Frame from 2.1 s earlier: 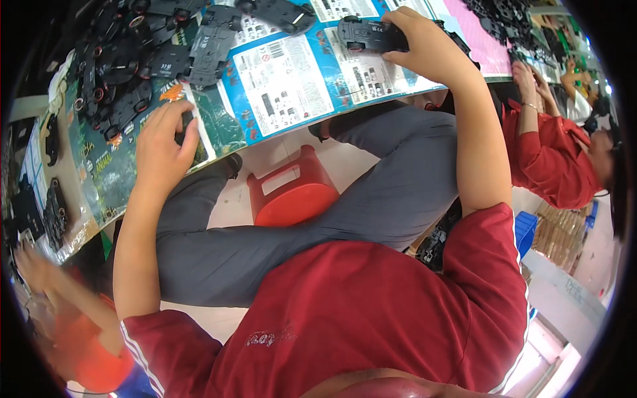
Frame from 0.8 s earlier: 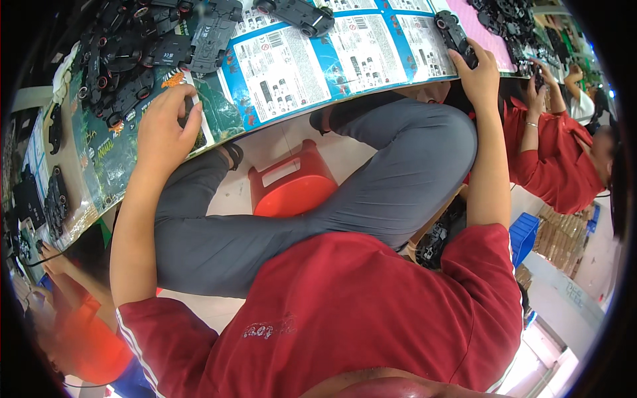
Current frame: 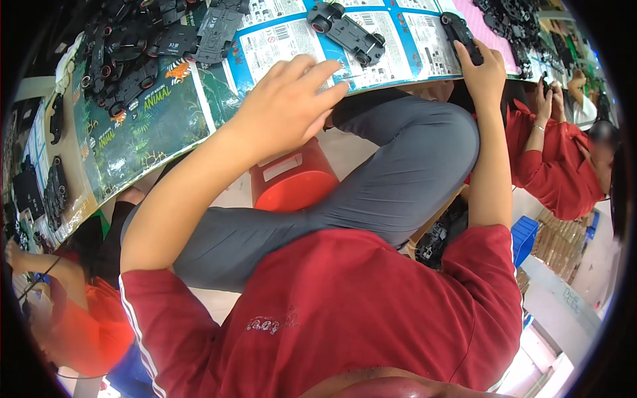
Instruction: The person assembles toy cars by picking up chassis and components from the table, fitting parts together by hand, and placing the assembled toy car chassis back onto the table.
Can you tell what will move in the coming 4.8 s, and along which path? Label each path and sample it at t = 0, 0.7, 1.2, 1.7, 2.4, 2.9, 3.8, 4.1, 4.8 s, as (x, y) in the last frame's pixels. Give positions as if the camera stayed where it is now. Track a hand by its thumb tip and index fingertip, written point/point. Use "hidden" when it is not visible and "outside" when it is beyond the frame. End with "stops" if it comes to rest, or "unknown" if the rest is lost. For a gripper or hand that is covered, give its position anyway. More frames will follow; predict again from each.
black toy car chassis: (462, 38) (456, 36) (429, 30) (218, 69) (99, 135) (73, 173) (65, 171) stops
black toy car body shell: (458, 41) (452, 39) (423, 33) (219, 77) (107, 136) (73, 176) (62, 173) stops
black toy car chassis: (346, 34) (346, 34) (346, 34) (346, 34) (319, 9) (323, 7) outside (373, 8) (310, 22)
left hand: (324, 113)/(337, 88) (332, 80)/(327, 49) (365, 88)/(351, 76) (243, 59)/(267, 51) (93, 124)/(101, 110) (71, 171)/(78, 171) (110, 119)/(100, 108) (210, 89)/(205, 83) (228, 90)/(226, 78)
right hand: (459, 44)/(477, 39) (454, 45)/(471, 38) (431, 53)/(447, 37) (328, 62)/(327, 18) (317, 28)/(315, 3) (323, 26)/(318, 2) outside (351, 12)/outside (331, 45)/(323, 15)

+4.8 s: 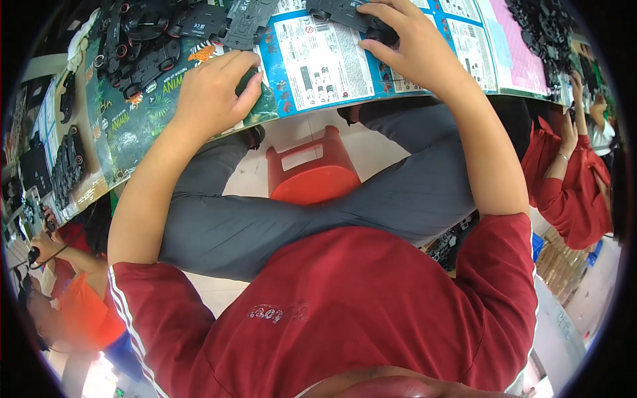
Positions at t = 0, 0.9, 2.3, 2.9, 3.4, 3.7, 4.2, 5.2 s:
black toy car chassis: (352, 16) (342, 15) (348, 13) (507, 54) (504, 56) (508, 57) (512, 60) (230, 52)
black toy car body shell: hidden hidden (518, 82) (502, 56) (501, 57) (503, 59) (511, 64) (232, 69)
left hand: (258, 78)/(257, 66) (251, 75)/(252, 66) (244, 74)/(244, 64) (252, 77)/(251, 68) (252, 78)/(252, 68) (254, 76)/(253, 66) (275, 74)/(273, 60) (237, 68)/(264, 51)
right hand: (375, 45)/(369, 12) (355, 39)/(350, 10) (359, 36)/(356, 11) (509, 67)/(520, 55) (508, 69)/(517, 58) (512, 69)/(522, 59) (518, 72)/(525, 60) (269, 109)/(262, 48)

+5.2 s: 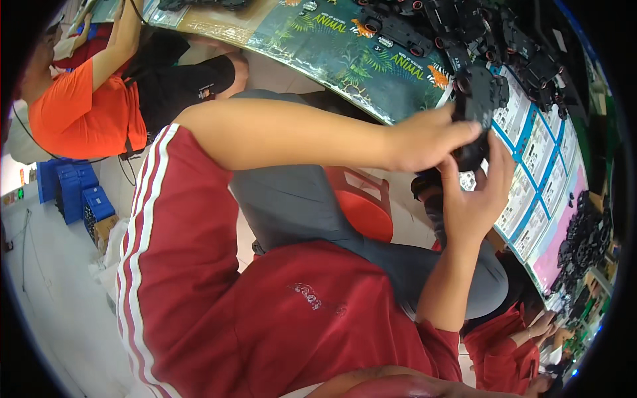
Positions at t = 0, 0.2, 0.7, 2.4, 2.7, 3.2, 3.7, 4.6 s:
black toy car chassis: (476, 109) (428, 51) (296, 1) outside stops
black toy car body shell: (470, 119) (424, 55) (291, 3) outside stops
black toy car chassis: (486, 95) (486, 95) (486, 95) (476, 99) (508, 131) (505, 148) (529, 162) (527, 145)
left hand: (479, 127)/(479, 127) (426, 35)/(429, 43) outside (354, 64)/(353, 47) (372, 77)/(376, 62) (436, 112)/(434, 101) (439, 116)/(435, 106) outside
right hand: (451, 156)/(490, 130) (456, 168)/(471, 174) (455, 166)/(463, 164) (460, 109)/(481, 87) (498, 159)/(502, 137) (506, 175)/(520, 151) (526, 162)/(541, 159) (519, 158)/(535, 152)

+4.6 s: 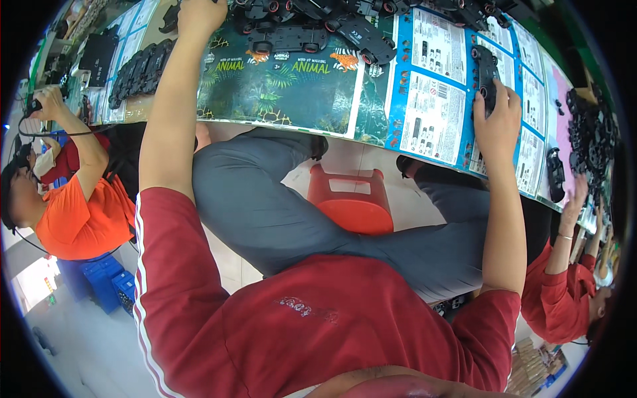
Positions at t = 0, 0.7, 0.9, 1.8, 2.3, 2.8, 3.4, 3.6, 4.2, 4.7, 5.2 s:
black toy car chassis: (485, 77) (489, 86) (484, 81) (343, 20) (323, 27) (346, 34) (355, 40) (358, 45) (356, 45) (318, 33) (170, 12)
black toy car body shell: hidden (228, 3) (209, 19) (331, 30) (316, 36) (340, 43) (349, 48) (351, 51) (350, 51) (317, 40) (167, 13)
left hand: outside (214, 6)/outside (210, 15)/(200, 6) (340, 36)/(343, 11) (338, 46)/(332, 22) (343, 44)/(339, 25) (352, 52)/(350, 33) (342, 49)/(351, 33) (346, 49)/(348, 33) (319, 35)/(327, 17) (168, 22)/(173, 12)
right hand: (481, 94)/(497, 78) (482, 94)/(496, 79) (482, 96)/(494, 80) (346, 73)/(373, 34) (336, 91)/(348, 47) (341, 79)/(361, 43) (349, 81)/(376, 47) (350, 82)/(378, 49) (342, 84)/(375, 50) (351, 90)/(364, 63) (390, 64)/(394, 68)

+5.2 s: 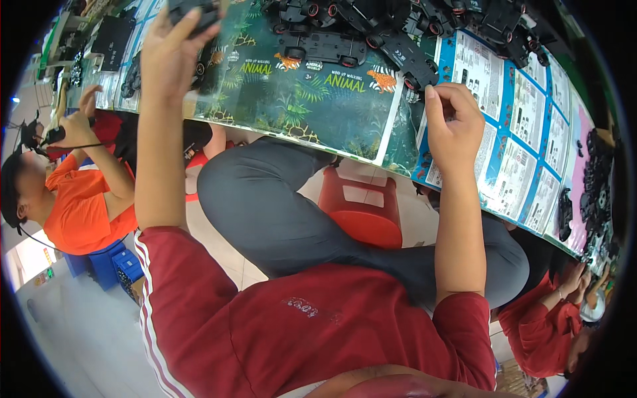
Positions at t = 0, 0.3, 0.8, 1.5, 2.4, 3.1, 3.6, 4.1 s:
black toy car chassis: (194, 12) (156, 14) (198, 7) (168, 28) (168, 28) (168, 28) (168, 28) hidden
black toy car body shell: (191, 16) (154, 17) (196, 8) (165, 29) (165, 29) (165, 29) (165, 29) hidden
black toy car chassis: (406, 58) (406, 58) (409, 58) (456, 79) (476, 102) (397, 97) (372, 74) (204, 14)
black toy car body shell: (193, 11) (193, 11) (204, 3) outside (380, 123) (398, 134) (377, 102) (199, 19)
left hand: (189, 13)/(196, 1) (156, 17)/(156, 19) outside outside (389, 92)/(393, 55) (411, 133)/(392, 49) (375, 83)/(365, 33) outside
right hand: (429, 90)/(432, 94) (423, 91)/(428, 97) (409, 92)/(433, 64) (484, 86)/(487, 67) (466, 115)/(490, 98) (385, 145)/(423, 106) (372, 147)/(410, 93) (439, 98)/(448, 88)

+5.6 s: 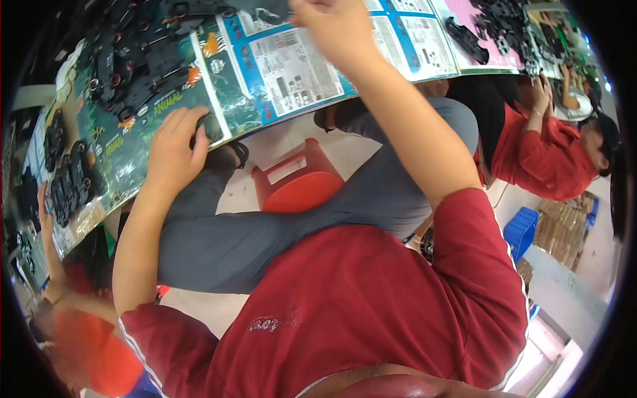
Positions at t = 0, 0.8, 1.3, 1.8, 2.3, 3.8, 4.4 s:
black toy car chassis: hidden (477, 35) (474, 43) (333, 35) (128, 104) (98, 146) (96, 144)
black toy car body shell: (467, 41) (467, 41) (470, 45) (331, 41) (130, 107) (93, 150) (91, 147)
black toy car chassis: hidden hidden hidden hidden outside (375, 9) (475, 44)
left hand: (202, 130)/(207, 113) (203, 116)/(211, 97) (203, 108)/(208, 92) (266, 110)/(276, 91) (124, 104)/(147, 88) (102, 151)/(74, 153) (104, 143)/(90, 139)
right hand: (302, 2)/outside (478, 44)/(483, 25) (478, 60)/(483, 41) (355, 69)/(366, 19) (261, 12)/outside (370, 19)/(386, 4) (488, 62)/(488, 45)

